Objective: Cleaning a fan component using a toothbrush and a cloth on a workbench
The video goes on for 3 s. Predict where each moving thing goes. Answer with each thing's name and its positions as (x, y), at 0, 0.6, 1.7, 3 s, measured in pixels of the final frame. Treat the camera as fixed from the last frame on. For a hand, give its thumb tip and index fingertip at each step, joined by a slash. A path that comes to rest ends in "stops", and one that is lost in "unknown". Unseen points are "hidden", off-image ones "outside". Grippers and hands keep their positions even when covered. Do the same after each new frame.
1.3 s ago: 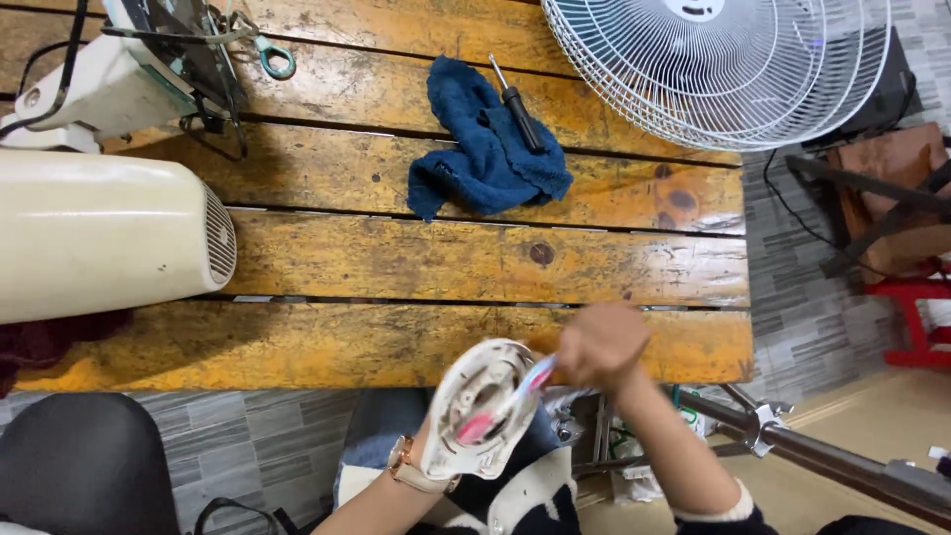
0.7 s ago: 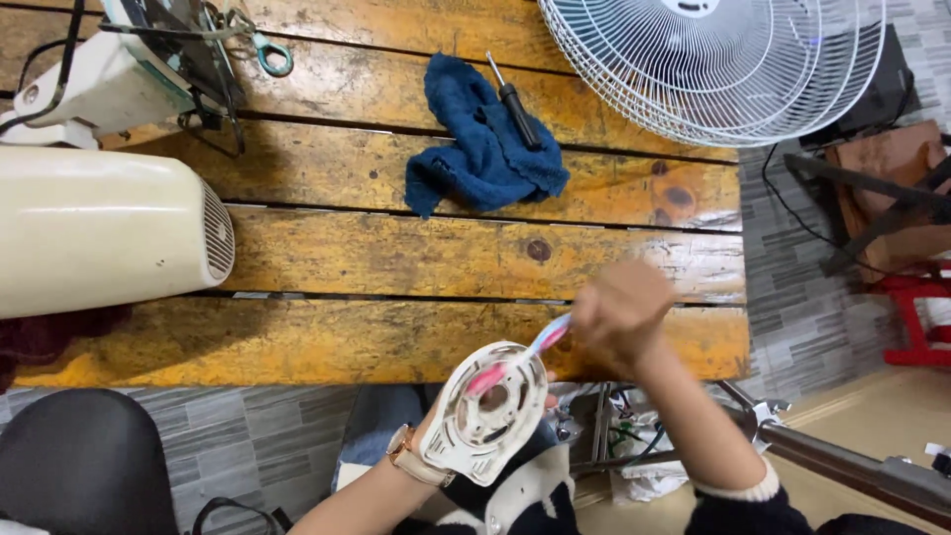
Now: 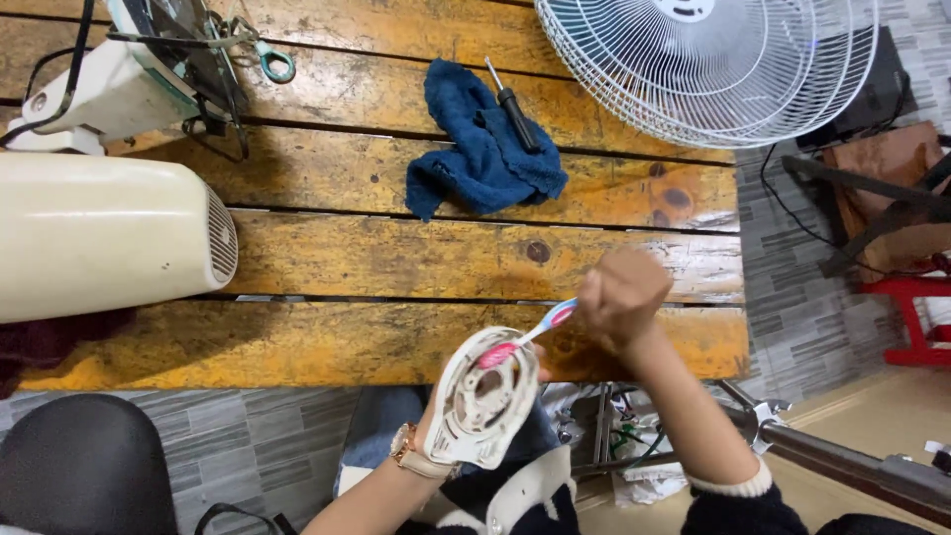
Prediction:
white round plastic fan motor cover plate: (484, 397) (474, 390) (421, 397) (353, 351)
pink and blue toothbrush: (547, 322) (508, 376) (509, 399) (598, 293)
left hand: (493, 348)/(531, 345) (478, 332)/(514, 323) (426, 331)/(453, 306) (355, 344)/(377, 275)
right hand: (594, 281)/(602, 296) (546, 327)/(557, 339) (548, 362)/(559, 381) (609, 300)/(617, 304)

